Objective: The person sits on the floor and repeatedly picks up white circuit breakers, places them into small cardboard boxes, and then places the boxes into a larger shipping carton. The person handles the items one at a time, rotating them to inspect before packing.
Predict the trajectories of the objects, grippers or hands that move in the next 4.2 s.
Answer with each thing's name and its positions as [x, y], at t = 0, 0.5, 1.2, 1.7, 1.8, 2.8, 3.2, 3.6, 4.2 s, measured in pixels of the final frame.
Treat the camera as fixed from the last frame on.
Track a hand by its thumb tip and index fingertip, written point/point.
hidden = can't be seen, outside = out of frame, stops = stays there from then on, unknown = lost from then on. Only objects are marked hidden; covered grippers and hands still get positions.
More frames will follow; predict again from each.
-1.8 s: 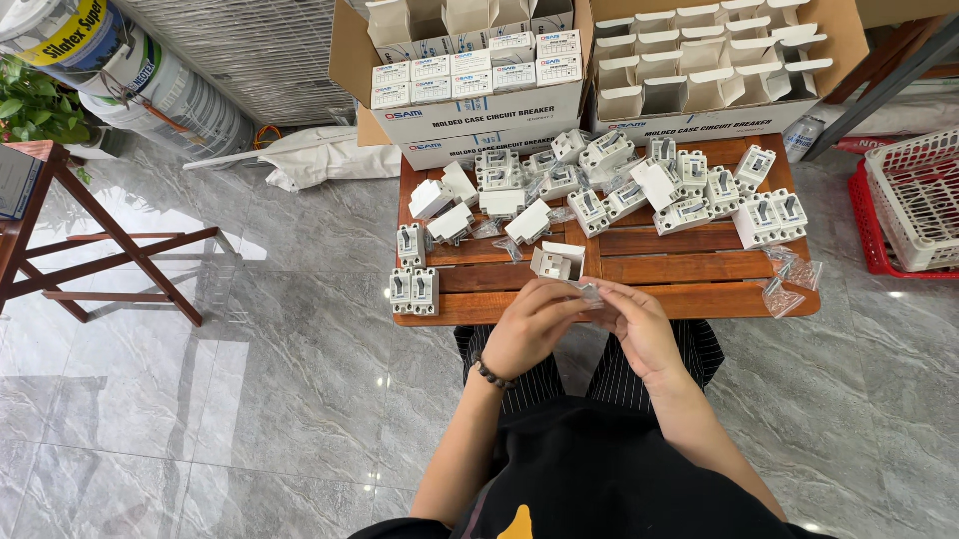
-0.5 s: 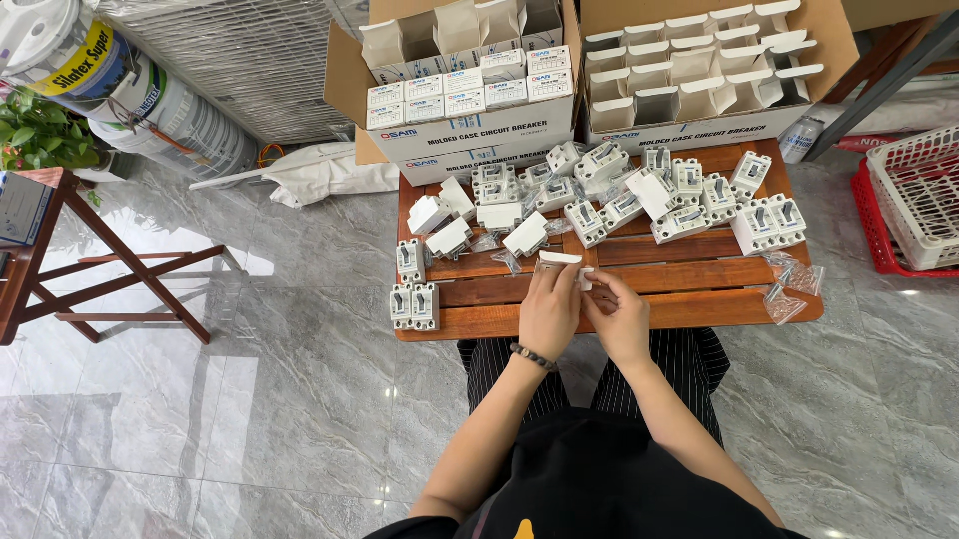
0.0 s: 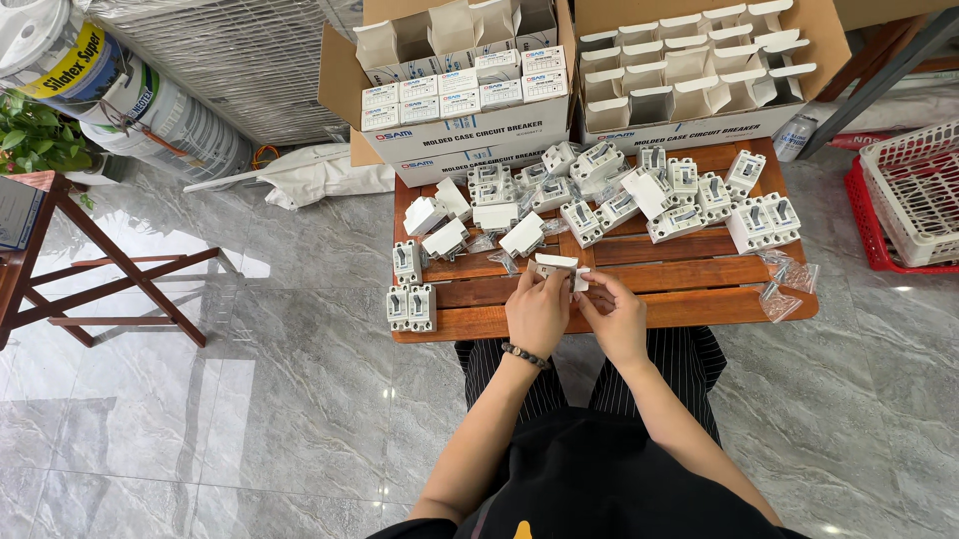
small white cardboard box: [559, 275] [554, 277] [552, 280] [555, 279] [555, 280] [551, 282] [389, 64] [378, 56] [382, 65]
left hand: [564, 281]/[565, 276] [532, 274]/[515, 258] [544, 284]/[550, 265] [536, 282]/[547, 271] [536, 282]/[547, 271] [549, 290]/[559, 256] [376, 81]/[376, 31] [361, 49]/[377, 12] [363, 58]/[387, 29]
right hand: [577, 294]/[583, 274] [569, 285]/[565, 271] [571, 283]/[565, 263] [566, 285]/[563, 271] [566, 284]/[563, 272] [570, 303]/[573, 272] [570, 301]/[571, 285] stops

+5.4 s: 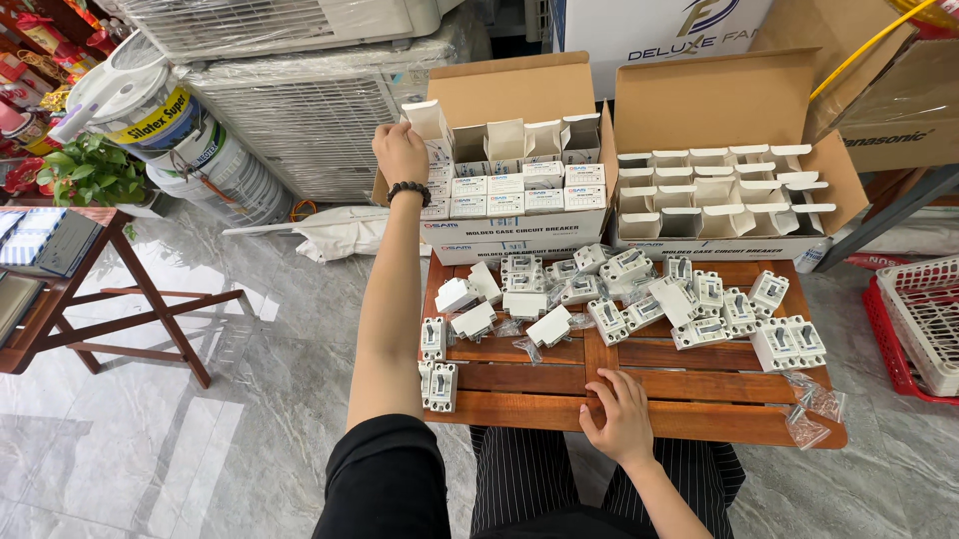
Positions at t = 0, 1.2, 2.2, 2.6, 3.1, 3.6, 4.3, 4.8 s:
small white cardboard box: [427, 132] [576, 374] [632, 388] [644, 387] stops
white circuit breaker: [548, 326] [548, 326] [554, 331] [555, 335] [617, 412] [652, 424] [652, 436] [659, 431]
left hand: [406, 132]/[409, 123] [555, 376]/[555, 363] [551, 348]/[536, 321] [563, 352]/[541, 330] [599, 402]/[590, 365] [618, 434]/[613, 382] [618, 412]/[623, 394] [629, 432]/[631, 395]
right hand: [584, 406]/[587, 388] [608, 399]/[612, 373] [636, 409]/[665, 378] [665, 405]/[705, 382] [630, 438]/[664, 376] [673, 446]/[690, 392] [686, 434]/[685, 420] [697, 428]/[697, 398]

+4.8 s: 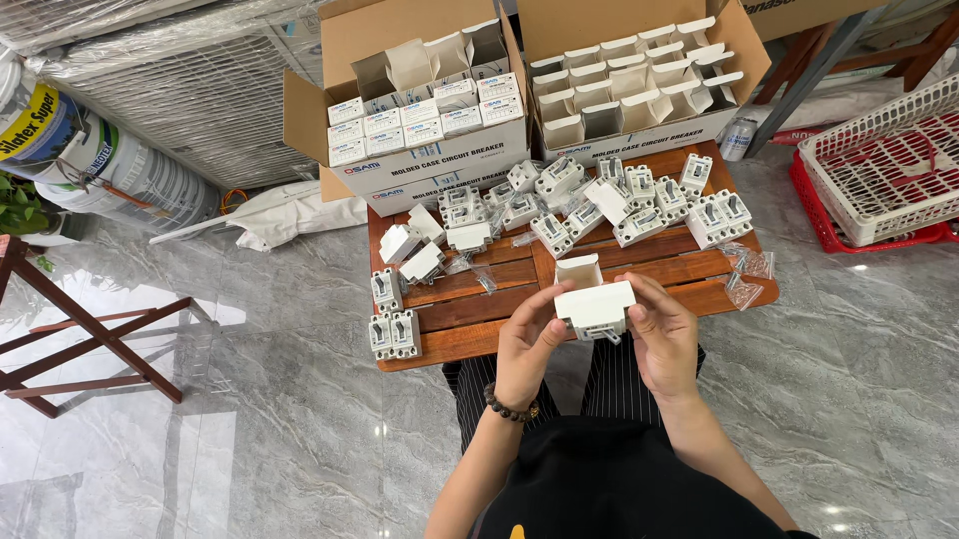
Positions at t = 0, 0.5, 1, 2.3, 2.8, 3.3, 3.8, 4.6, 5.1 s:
left hand: [567, 317]/[566, 285] [559, 322]/[552, 281] [559, 328]/[554, 302] [559, 311]/[547, 291] [564, 326]/[553, 303] [570, 333]/[567, 334] [596, 323]/[569, 286] [579, 330]/[571, 282] [561, 321]/[567, 282]
right hand: [633, 303]/[631, 276] [630, 321]/[632, 284] [626, 325]/[637, 297] [614, 324]/[630, 312] [619, 319]/[627, 290] [630, 316]/[623, 280] [597, 326]/[604, 297] [631, 299]/[621, 270] [621, 312]/[620, 283]

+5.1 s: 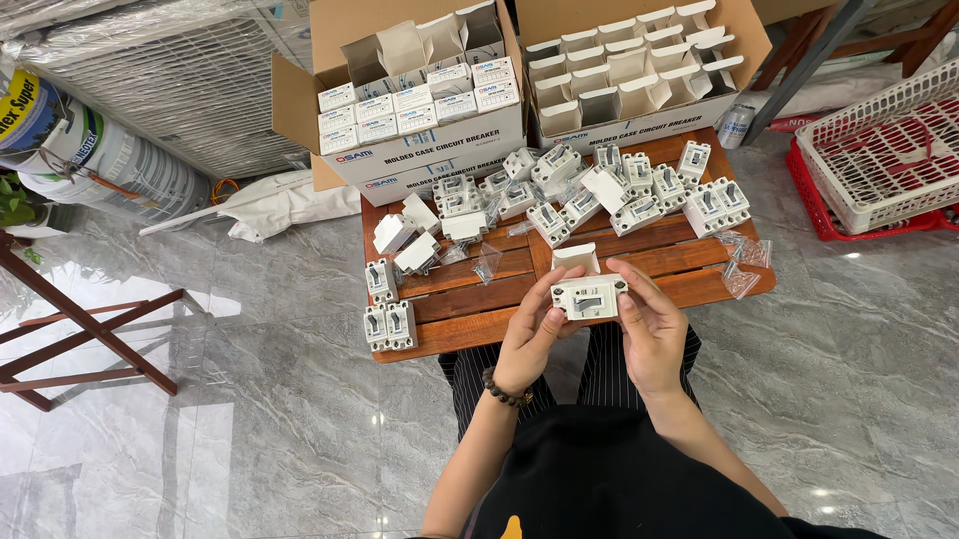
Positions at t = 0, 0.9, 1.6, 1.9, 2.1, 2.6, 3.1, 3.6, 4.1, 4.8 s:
white circuit breaker: [587, 298] [588, 299] [596, 305] [580, 303] [577, 304] [569, 294] [550, 271] [569, 270] [565, 265] [574, 267]
left hand: [560, 307]/[566, 267] [565, 318]/[558, 279] [580, 323]/[574, 282] [550, 310]/[551, 268] [544, 307]/[548, 268] [553, 310]/[541, 276] [510, 279]/[517, 254] [548, 273]/[546, 247] [551, 274]/[544, 245] [577, 273]/[571, 249]
right hand: [621, 297]/[620, 268] [633, 291]/[623, 270] [614, 299]/[610, 270] [602, 306]/[601, 276] [595, 307]/[597, 276] [608, 288]/[582, 268] [586, 282]/[585, 269] [594, 281]/[585, 252] [590, 275]/[578, 248] [589, 275]/[588, 242]

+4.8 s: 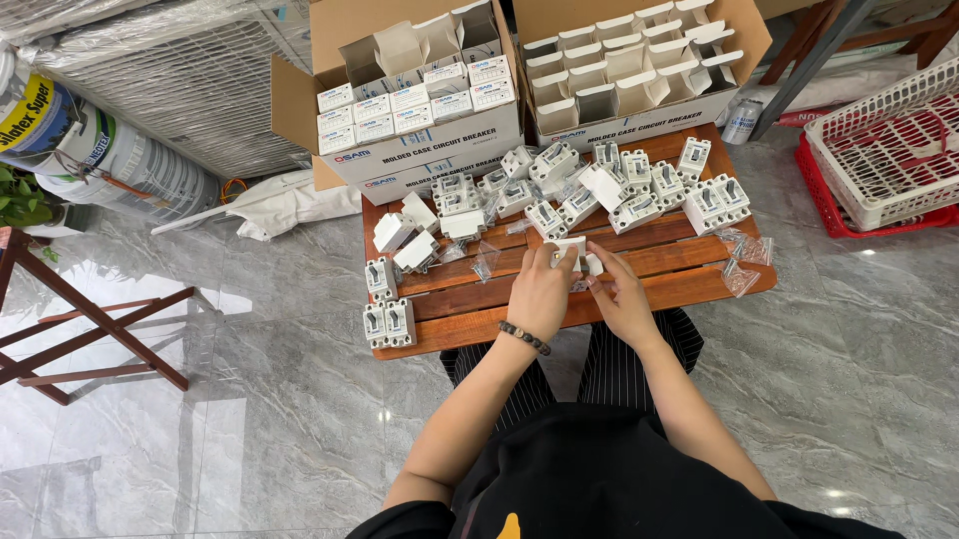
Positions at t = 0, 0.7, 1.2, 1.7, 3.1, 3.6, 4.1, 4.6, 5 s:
white circuit breaker: [574, 266] hidden hidden hidden [564, 272] [562, 272] stops
small clear bag of screws: [482, 265] [482, 265] [482, 265] [482, 265] [482, 265] [482, 265] [487, 265] [520, 282] [545, 307]
left hand: [577, 273]/[571, 249] [578, 274]/[572, 250] [568, 277]/[567, 258] [556, 282]/[566, 261] [549, 294]/[555, 266] [535, 289]/[538, 257] [491, 269]/[474, 249] [514, 273]/[503, 290] [533, 298]/[522, 315]
right hand: [589, 275]/[588, 241] [588, 278]/[585, 265] [588, 276]/[583, 269] [591, 279]/[578, 266] [573, 293]/[586, 289] [566, 301]/[589, 286] [562, 302]/[570, 275] [542, 310]/[554, 280] [564, 305]/[567, 289]

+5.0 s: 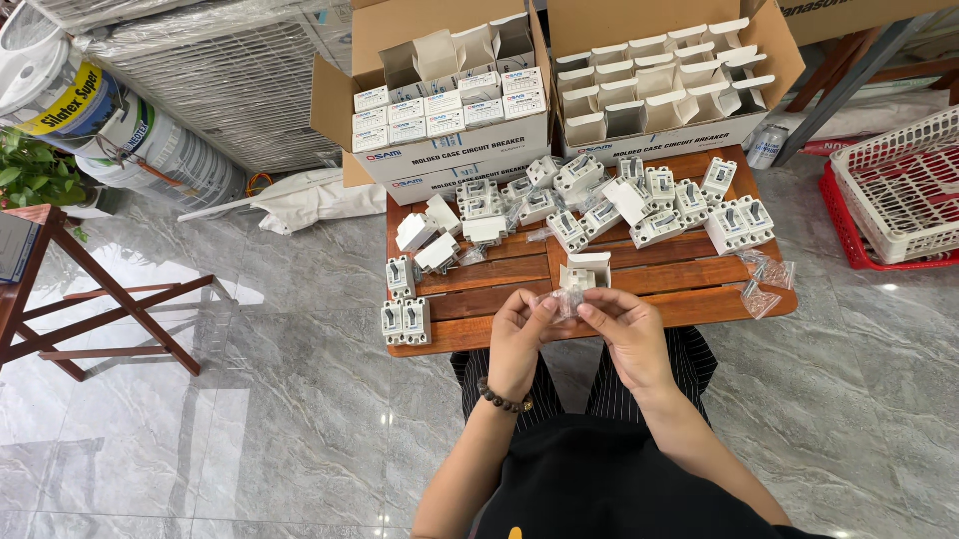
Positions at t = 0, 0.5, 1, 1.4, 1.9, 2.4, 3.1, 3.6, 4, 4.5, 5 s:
small clear bag of screws: [565, 305] [563, 309] [575, 312] [565, 321] [566, 315] [564, 325] [567, 312] [574, 316] stops
left hand: [552, 298]/[540, 313] [561, 306]/[561, 305] [550, 308]/[561, 303] [534, 299]/[565, 302] [559, 315]/[554, 293] [549, 305]/[567, 296] [551, 314]/[549, 287] [557, 322]/[560, 322] [558, 334]/[576, 334] [570, 329]/[566, 327] [570, 318]/[567, 299]
right hand: [582, 307]/[586, 292] [573, 324]/[588, 304] [581, 320]/[589, 290] [574, 328]/[579, 316] [591, 315]/[592, 282] [580, 323]/[587, 306] [590, 317]/[590, 294] [595, 312]/[595, 312] [593, 317]/[595, 293] [576, 330]/[583, 314] [574, 331]/[581, 296]

